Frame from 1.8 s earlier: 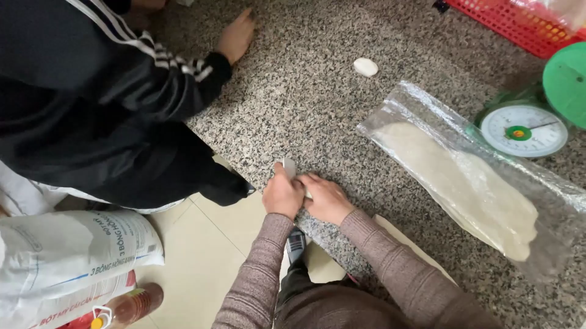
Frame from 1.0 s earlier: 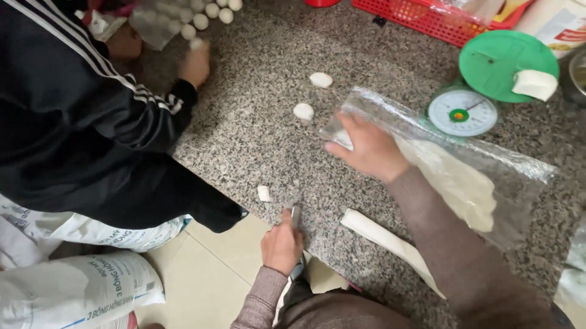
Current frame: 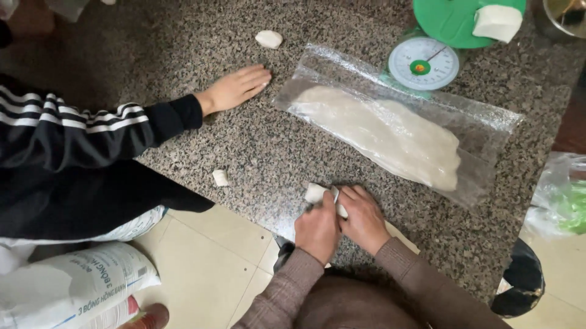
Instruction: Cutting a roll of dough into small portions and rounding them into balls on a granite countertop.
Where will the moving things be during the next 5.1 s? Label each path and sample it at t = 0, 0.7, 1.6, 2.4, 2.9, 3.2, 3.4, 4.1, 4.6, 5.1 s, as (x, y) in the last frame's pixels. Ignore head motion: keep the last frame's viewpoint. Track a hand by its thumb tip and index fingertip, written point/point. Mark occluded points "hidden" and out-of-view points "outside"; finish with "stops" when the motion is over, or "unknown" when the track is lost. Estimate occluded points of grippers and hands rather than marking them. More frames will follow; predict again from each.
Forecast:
white plastic dough scraper: (334, 195) (298, 211) (214, 180) (216, 168) (238, 193) (249, 196) (269, 202) (343, 220) (257, 181) (301, 186)
long dough roll: (374, 224) (351, 222) (351, 222) (351, 222) (351, 222) (351, 222) (351, 222) (371, 225) (313, 195) (324, 199)
small dough portion: (497, 23) (497, 23) (431, 68) (248, 187) (272, 58) (238, 67) (238, 67) (238, 67) (238, 67) hidden
small dough portion: (315, 193) (315, 189) (451, 3) stops
left hand: (333, 216)/(329, 197) (288, 232)/(290, 214) (208, 196)/(206, 181) (219, 182)/(209, 165) (239, 210)/(226, 184) (247, 214)/(239, 189) (269, 210)/(260, 219) (332, 228)/(332, 218) (257, 194)/(253, 181) (296, 210)/(295, 189)
right hand: (336, 212)/(336, 202) (309, 199)/(307, 187) (435, 48)/(425, 54) (226, 197)/(226, 180) (211, 54)/(211, 39) (215, 79)/(233, 49) (305, 173)/(317, 156) (358, 228)/(364, 217) (300, 205)/(306, 179) (301, 200)/(302, 189)

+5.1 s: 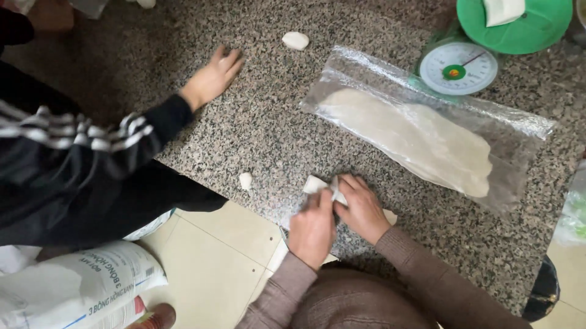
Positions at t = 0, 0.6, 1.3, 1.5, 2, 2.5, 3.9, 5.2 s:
white plastic dough scraper: (335, 189) (338, 177) (305, 201) (302, 203) (236, 177) (245, 174) (297, 202) (345, 177)
small dough portion: (504, 10) (504, 10) (504, 10) (504, 10) (383, 96) (262, 185) (276, 70) hidden
small dough portion: (315, 186) (315, 186) (540, 58) (545, 50) (556, 30) stops
left hand: (330, 213)/(329, 192) (338, 204)/(334, 186) (297, 220)/(298, 205) (297, 221)/(295, 204) (239, 191)/(224, 175) (254, 188)/(240, 173) (294, 221)/(290, 199) (344, 201)/(340, 179)
right hand: (333, 203)/(334, 192) (330, 203)/(331, 184) (523, 56)/(562, 30) (507, 3)/(524, 2) (388, 109)/(380, 96) (260, 195)/(251, 176) (337, 208)/(347, 194) (338, 208)/(337, 197)

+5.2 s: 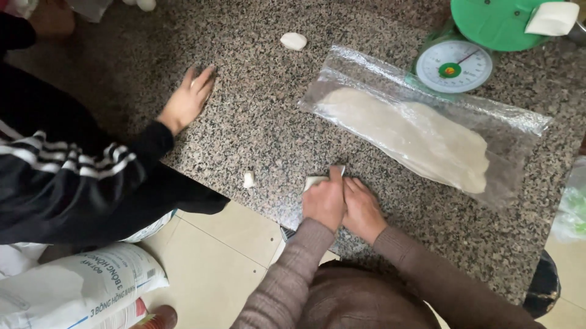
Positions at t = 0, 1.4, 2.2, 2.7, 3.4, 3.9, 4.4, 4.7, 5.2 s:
white plastic dough scraper: (342, 172) (248, 180) (250, 160) (268, 172) (242, 184) (250, 165) (248, 165) (265, 184) (268, 189)
small dough portion: (552, 18) (535, 35) (258, 178) (392, 119) hidden hidden (546, 11) stops
small dough portion: (314, 183) (314, 183) (314, 183) (314, 183) outside (286, 171) (276, 183) (309, 123) (282, 61)
left hand: (341, 195)/(337, 174) (248, 195)/(241, 182) (257, 171)/(247, 158) (269, 185)/(261, 170) (249, 195)/(241, 188) (256, 178)/(243, 164) (256, 173)/(240, 161) (267, 194)/(253, 179) (270, 200)/(254, 183)
right hand: (335, 203)/(335, 192) (529, 25)/(528, 25) (256, 191)/(255, 164) (381, 125)/(390, 101) outside (278, 174)/(274, 161) (265, 190)/(261, 174) (299, 127)/(294, 100) (305, 123)/(319, 96)

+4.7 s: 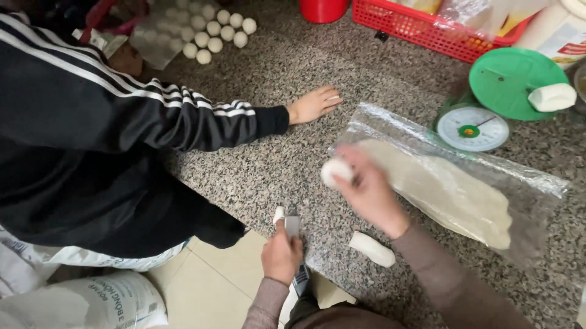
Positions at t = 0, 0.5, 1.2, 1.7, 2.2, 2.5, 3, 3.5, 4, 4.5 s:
white plastic dough scraper: (292, 227) (295, 232) (335, 220) (365, 231) (367, 231) (331, 253) (325, 244) (269, 215) (280, 203) (279, 202)
long dough roll: (373, 249) (373, 249) (352, 231) (367, 240) (368, 243) (365, 241) (360, 238) stops
small dough portion: (552, 97) (552, 97) (552, 97) (552, 97) (552, 97) (552, 97) (533, 107) (515, 117) (308, 215) (293, 215)
small dough portion: (336, 173) (314, 118) stops
small dough portion: hidden hidden hidden (347, 224) (347, 224) (344, 221) (504, 79) (513, 82) stops
left hand: (293, 236)/(280, 220) (296, 243)/(282, 224) (337, 242)/(335, 228) (354, 251)/(358, 237) (356, 246)/(363, 225) (322, 277)/(324, 254) (323, 266)/(317, 249) (273, 227)/(263, 217) (281, 219)/(273, 202) (284, 212)/(273, 200)
right hand: (337, 178)/(333, 155) (341, 175)/(353, 153) (352, 245)/(357, 218) (363, 243)/(362, 235) (361, 245)/(360, 232) (337, 232)/(340, 216) (491, 90)/(510, 69) (496, 115)/(507, 111) (304, 215)/(305, 206) (289, 222)/(284, 201)

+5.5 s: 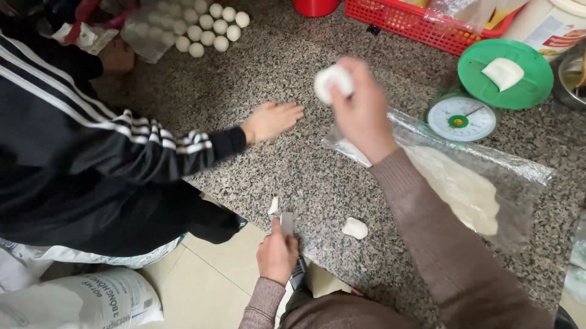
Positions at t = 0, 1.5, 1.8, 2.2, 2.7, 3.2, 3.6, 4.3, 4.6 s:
white plastic dough scraper: (287, 224) (284, 229) (284, 234) (300, 229) (444, 243) (510, 229) (504, 233) (377, 227) (351, 227)
long dough roll: (355, 228) (408, 136) (480, 67) stops
small dough portion: (333, 84) (316, 124) stops
small dough portion: (503, 73) (503, 73) (512, 90) (528, 117) (488, 263) (515, 262) (477, 263) (423, 251) (395, 166)
left hand: (289, 238)/(275, 219) (287, 240)/(272, 220) (264, 98)/(265, 95) (275, 138)/(290, 141) (435, 256)/(436, 245) (499, 246)/(503, 230) (504, 251)/(497, 225) (373, 245)/(370, 228) (348, 243)/(343, 216)
right hand: (335, 93)/(348, 65) (408, 143)/(422, 118) (492, 64)/(498, 49) (546, 119)/(571, 93) (514, 237)/(493, 239) (555, 251)/(544, 244) (509, 258)/(506, 239) (443, 254)/(444, 243) (426, 161)/(430, 145)

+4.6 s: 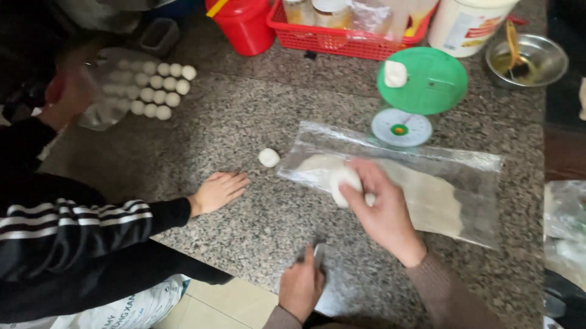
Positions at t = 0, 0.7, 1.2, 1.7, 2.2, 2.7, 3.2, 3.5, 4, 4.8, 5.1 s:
white plastic dough scraper: (318, 255) (285, 243) (300, 166) (312, 112) (346, 142) (485, 202) (470, 215) (465, 217) (464, 221) (407, 204) (399, 205)
small dough portion: (345, 186) (241, 159) (241, 159) (241, 159) (241, 159) hidden hidden hidden hidden hidden hidden
clear plastic sheet: (394, 183) (394, 183) (386, 170) (405, 151) (406, 143) stops
thick dough strip: hidden hidden hidden hidden hidden (452, 223) (449, 228) (447, 228) (447, 229) (406, 217) (403, 216)
left hand: (317, 272)/(308, 245) (287, 239)/(289, 233) (231, 172)/(244, 167) (308, 118)/(306, 115) (352, 136)/(348, 133) (456, 204)/(471, 201) (452, 214)/(472, 208) (447, 216)/(465, 210) (444, 221)/(457, 220) (390, 196)/(420, 199) (385, 201)/(414, 204)
right hand: (346, 189)/(348, 171) (315, 190)/(322, 171) (480, 212)/(507, 210) (513, 165)/(517, 162) (500, 167)/(523, 169) (430, 215)/(468, 219) (432, 218)/(456, 223) (432, 220)/(451, 224) (435, 217)/(454, 222) (386, 204)/(418, 214) (388, 205)/(412, 215)

